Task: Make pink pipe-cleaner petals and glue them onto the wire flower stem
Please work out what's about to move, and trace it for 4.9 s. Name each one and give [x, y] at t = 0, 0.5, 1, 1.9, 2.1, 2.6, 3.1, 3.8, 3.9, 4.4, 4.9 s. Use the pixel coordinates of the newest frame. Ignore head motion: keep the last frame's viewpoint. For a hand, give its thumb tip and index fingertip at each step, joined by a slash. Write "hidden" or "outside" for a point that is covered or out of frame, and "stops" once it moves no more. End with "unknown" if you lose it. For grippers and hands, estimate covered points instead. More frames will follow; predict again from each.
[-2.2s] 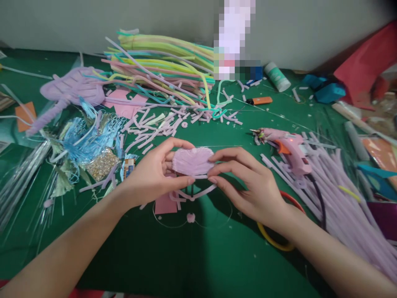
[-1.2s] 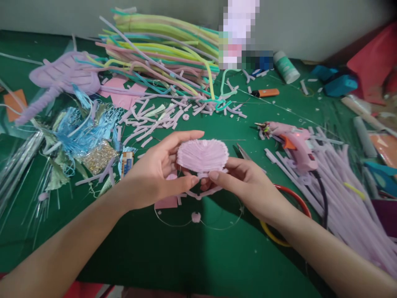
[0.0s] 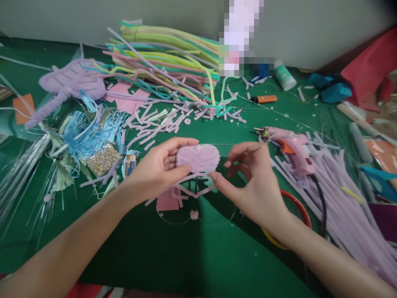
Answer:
pink pipe-cleaner petal on wire stem: [198, 158] [200, 161] [204, 163] [208, 160] [207, 159] [202, 153] [206, 154] [204, 154] [204, 153] [201, 154] [203, 150]
long pink pipe cleaner: [186, 177] [182, 215] [184, 205] [234, 192] [243, 186] [241, 161] [239, 170] [190, 181] [181, 173] [173, 181] [167, 170]
left hand: [197, 166]/[199, 144] [204, 186]/[204, 148] [191, 182]/[197, 140] [204, 175]/[209, 167] [201, 173]/[208, 167] [206, 171]/[212, 167] [204, 170]/[210, 170] [201, 166]/[207, 171] [198, 167]/[203, 170] [198, 171]/[195, 173] [197, 168]/[193, 171]
right hand: [213, 174]/[226, 159] [219, 175]/[210, 180] [218, 180]/[208, 178] [213, 187]/[206, 179] [214, 178]/[207, 179] [214, 164]/[215, 163] [211, 171]/[213, 168] [212, 171]/[209, 171] [213, 171]/[209, 171] [215, 170]/[215, 174] [220, 166]/[224, 170]

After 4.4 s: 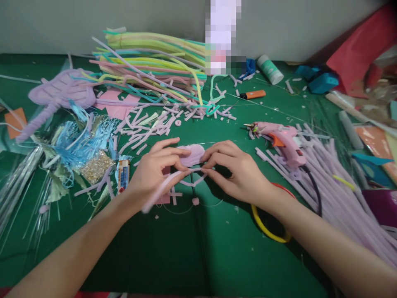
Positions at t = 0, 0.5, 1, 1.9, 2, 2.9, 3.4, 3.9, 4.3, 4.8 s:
pink pipe-cleaner petal on wire stem: [192, 155] [192, 151] [194, 150] [201, 156] [201, 155] [195, 156] [198, 157] [186, 150] [189, 153] [190, 154]
long pink pipe cleaner: [165, 183] [158, 173] [164, 180] [166, 185] [167, 184] [158, 178] [159, 178] [153, 178] [156, 184] [157, 187]
left hand: [189, 172]/[187, 174] [188, 169]/[184, 172] [194, 172]/[185, 144] [196, 182]/[194, 149] [197, 182]/[196, 149] [200, 171]/[188, 148] [200, 175]/[190, 149] [195, 164]/[180, 142] [202, 167]/[183, 145] [201, 168]/[184, 146]
right hand: [206, 169]/[206, 173] [210, 165]/[214, 169] [198, 184]/[204, 165] [199, 178]/[197, 174] [200, 177]/[197, 174] [211, 172]/[212, 172] [213, 170]/[213, 175] [212, 160]/[216, 163] [207, 164]/[208, 166] [206, 164]/[210, 165]

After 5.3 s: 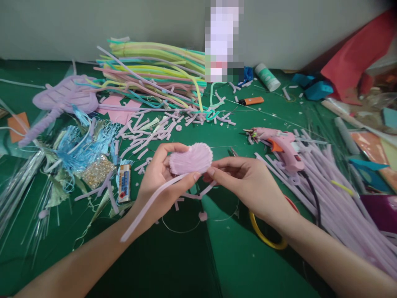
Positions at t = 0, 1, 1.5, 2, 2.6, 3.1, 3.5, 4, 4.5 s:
pink pipe-cleaner petal on wire stem: [191, 159] [192, 159] [192, 160] [197, 158] [205, 156] [211, 159] [214, 154] [221, 155] [213, 185]
long pink pipe cleaner: [158, 192] [159, 191] [158, 192] [165, 193] [168, 165] [170, 171] [172, 169] [247, 215] [232, 222]
left hand: [202, 174]/[186, 152] [204, 174]/[188, 151] [205, 175]/[189, 152] [205, 180]/[187, 143] [193, 163]/[187, 158] [190, 170]/[179, 176] [190, 172]/[185, 170] [222, 177]/[225, 139] [208, 167]/[204, 157]
right hand: [205, 170]/[205, 172] [203, 169]/[205, 178] [201, 176]/[204, 177] [204, 169]/[205, 176] [203, 171]/[198, 168] [207, 176]/[200, 172] [212, 169]/[207, 174] [219, 170]/[197, 159] [215, 161]/[212, 147]

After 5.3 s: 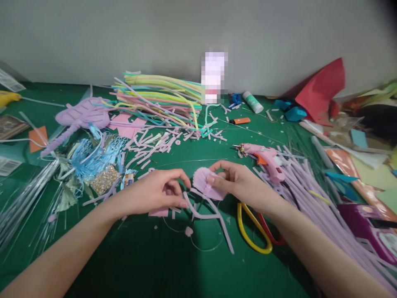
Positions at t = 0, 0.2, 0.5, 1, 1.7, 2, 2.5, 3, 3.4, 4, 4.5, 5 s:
pink pipe-cleaner petal on wire stem: [209, 184] [210, 181] [209, 175] [207, 176] [204, 171] [203, 172] [190, 168] [191, 170] [192, 172] [194, 171] [191, 168] [191, 168]
long pink pipe cleaner: [220, 218] [217, 216] [218, 205] [216, 207] [215, 211] [217, 211] [213, 198] [202, 184] [203, 184] [201, 186] [214, 202] [196, 185]
left hand: [191, 202]/[188, 193] [186, 183]/[181, 187] [200, 194]/[193, 193] [197, 182]/[194, 191] [197, 179]/[191, 186] [198, 186]/[192, 188] [193, 179]/[190, 179] [195, 179]/[192, 175] [195, 185]/[194, 171] [196, 193]/[196, 170] [194, 190]/[193, 168] [195, 187]/[194, 170]
right hand: [203, 182]/[208, 177] [205, 180]/[210, 174] [206, 171]/[205, 167] [203, 170]/[202, 169] [205, 185]/[195, 159] [204, 188]/[193, 162] [204, 184]/[203, 186] [202, 186]/[207, 192] [202, 189]/[208, 192] [203, 192]/[212, 196] [213, 179]/[212, 169] [198, 182]/[195, 185]

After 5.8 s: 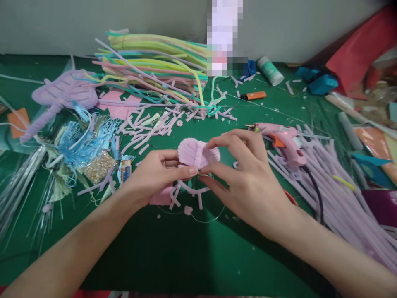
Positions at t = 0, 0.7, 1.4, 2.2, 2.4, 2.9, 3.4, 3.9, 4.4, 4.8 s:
pink pipe-cleaner petal on wire stem: [198, 154] [202, 154] [197, 155] [196, 157] [196, 158] [185, 142] [185, 142] [185, 166] [181, 171] [182, 173]
long pink pipe cleaner: [202, 173] [222, 183] [218, 186] [210, 171] [210, 171] [228, 161] [232, 152] [222, 149] [214, 152] [218, 153]
left hand: [201, 174]/[199, 161] [202, 177]/[199, 161] [199, 176]/[198, 156] [203, 169]/[197, 157] [203, 169]/[198, 157] [189, 154]/[185, 148] [193, 155]/[188, 150] [202, 176]/[197, 165] [199, 179]/[195, 177] [201, 175]/[198, 178]
right hand: [209, 169]/[206, 173] [207, 171]/[197, 160] [210, 166]/[203, 162] [212, 175]/[214, 177] [214, 172]/[219, 178] [216, 153]/[209, 154] [209, 155]/[203, 157] [197, 171]/[201, 172] [201, 171]/[199, 174] [203, 170]/[199, 173]

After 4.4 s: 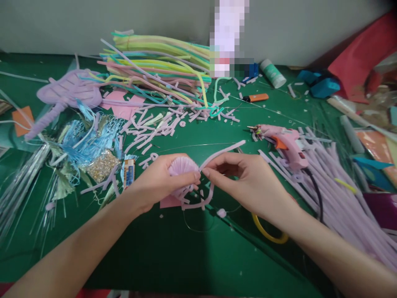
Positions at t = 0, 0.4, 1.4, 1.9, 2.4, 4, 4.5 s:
pink pipe-cleaner petal on wire stem: [184, 171] [186, 173] [186, 172] [176, 161] [173, 163] [175, 180] [182, 167]
long pink pipe cleaner: [218, 153] [222, 154] [224, 158] [206, 133] [195, 126] [191, 144] [195, 133]
pink hot glue gun: [286, 142] [286, 142] [286, 142] [286, 142] [286, 142] [293, 136] [373, 118]
left hand: [203, 179]/[199, 178] [205, 176]/[201, 178] [205, 179]/[202, 179] [195, 154]/[190, 159] [188, 150]/[187, 155] [192, 187]/[183, 168] [200, 173]/[191, 154]
right hand: [205, 171]/[202, 175] [206, 170]/[203, 173] [208, 166]/[202, 171] [225, 165]/[227, 161] [197, 178]/[186, 176] [281, 137]/[301, 154] [312, 148]/[344, 159]

